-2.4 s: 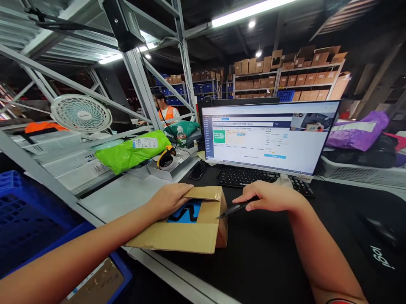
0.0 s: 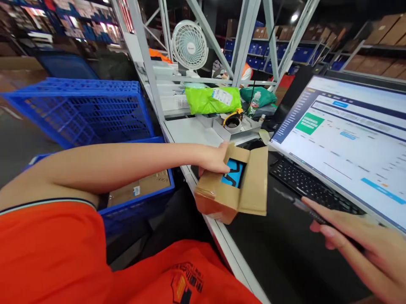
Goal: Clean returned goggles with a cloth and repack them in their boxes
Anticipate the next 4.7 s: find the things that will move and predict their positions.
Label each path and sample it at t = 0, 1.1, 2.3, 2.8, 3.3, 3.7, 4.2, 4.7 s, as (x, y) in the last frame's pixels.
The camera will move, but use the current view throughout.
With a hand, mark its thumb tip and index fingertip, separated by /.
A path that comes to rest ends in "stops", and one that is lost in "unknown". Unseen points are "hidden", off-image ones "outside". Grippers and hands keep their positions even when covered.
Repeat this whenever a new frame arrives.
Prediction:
brown cardboard shipping box: (230, 184) (239, 187) (228, 186) (232, 182) (224, 179) (229, 182) (231, 184) (233, 186)
black utility knife: hidden (251, 221) (326, 204) outside outside hidden hidden hidden
blue Wakening goggles box: (233, 174) (240, 177) (231, 176) (238, 172) (233, 170) (233, 171) (231, 175) (236, 183)
left hand: (227, 171)/(224, 137) (237, 173)/(225, 142) (215, 171)/(217, 159) (215, 161)/(227, 163) (230, 146)/(238, 143) (234, 133)/(235, 140) (217, 133)/(233, 147) (220, 135)/(227, 153)

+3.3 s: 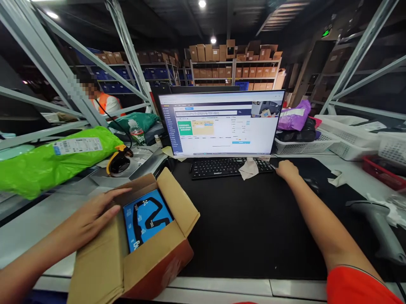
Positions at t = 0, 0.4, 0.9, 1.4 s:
brown cardboard shipping box: (143, 241) (153, 236) (146, 244) (154, 240)
blue Wakening goggles box: (147, 221) (149, 221) (140, 236) (155, 234)
left hand: (119, 204)/(131, 190) (111, 188)/(128, 189) (84, 206)/(132, 197) (94, 203)/(128, 210)
right hand: (271, 167)/(276, 166) (212, 231)/(193, 221) (155, 217)/(164, 235) (174, 273)/(170, 212)

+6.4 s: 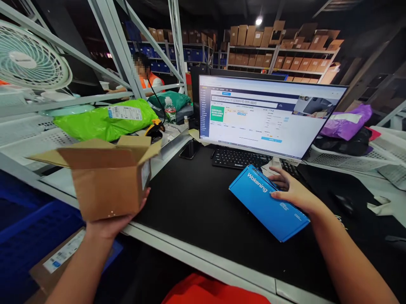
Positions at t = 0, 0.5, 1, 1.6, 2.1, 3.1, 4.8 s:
brown cardboard shipping box: (108, 177) (98, 175) (88, 172) stops
blue Wakening goggles box: (269, 203) (252, 211) (260, 206) (240, 195) (244, 200) (231, 199) (216, 223)
right hand: (270, 193)/(270, 168) (252, 218)/(246, 187) (264, 209)/(260, 178) (255, 189)/(243, 182) unknown

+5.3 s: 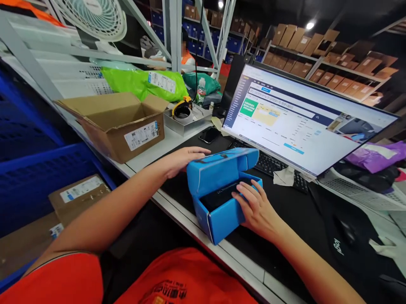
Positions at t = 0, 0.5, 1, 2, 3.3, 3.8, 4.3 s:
blue Wakening goggles box: (223, 193) (242, 205) (247, 190) (260, 191) (239, 189) (238, 184) (233, 181)
black zippered goggles case: (223, 197) hidden hidden (295, 193) (292, 211) (295, 199) hidden
left hand: (210, 155)/(211, 152) (216, 236)/(214, 173) (236, 202)/(225, 183) (226, 189)/(226, 193) (212, 192)/(211, 193) (212, 183)/(215, 184) (205, 174)/(213, 180)

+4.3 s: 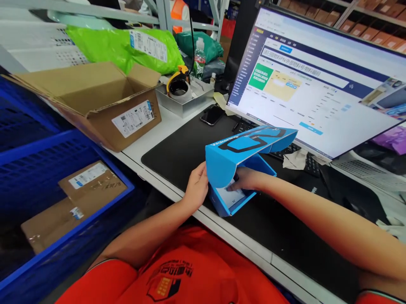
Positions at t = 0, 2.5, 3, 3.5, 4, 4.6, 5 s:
blue Wakening goggles box: (241, 169) (244, 170) (243, 169) (244, 168) (248, 171) (250, 172) (262, 193)
pale pink flat packet: (231, 196) hidden (271, 198) (255, 199) hidden hidden hidden
left hand: (210, 164)/(219, 169) (210, 167)/(223, 168) (210, 168)/(220, 171) (210, 166)/(221, 170) (211, 167)/(220, 171) (213, 169)/(220, 170) (226, 194)/(226, 168)
right hand: (227, 192)/(226, 183) (236, 174)/(229, 174) (282, 191)/(275, 185) (269, 190)/(259, 185) (267, 202)/(247, 187) (254, 188)/(247, 184) unknown

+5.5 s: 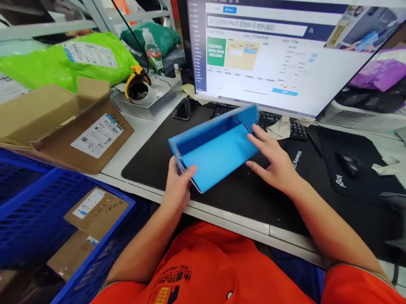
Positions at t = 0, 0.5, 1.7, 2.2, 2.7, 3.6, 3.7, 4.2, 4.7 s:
blue Wakening goggles box: (216, 149) (186, 149) (153, 138) stops
black zippered goggles case: (294, 158) (294, 158) (294, 158) (280, 166) (243, 148) (231, 133) (231, 133) (259, 162) (250, 143)
left hand: (199, 165)/(188, 151) (160, 164)/(179, 158) (155, 171)/(165, 168) (273, 189)/(261, 160) (252, 151)/(246, 128) (220, 126)/(231, 128) (221, 128)/(230, 128) (246, 181)/(264, 141) (248, 165)/(249, 128)
right hand: (250, 163)/(245, 141) (228, 183)/(218, 167) (281, 158)/(286, 142) (276, 146)/(285, 140) unknown

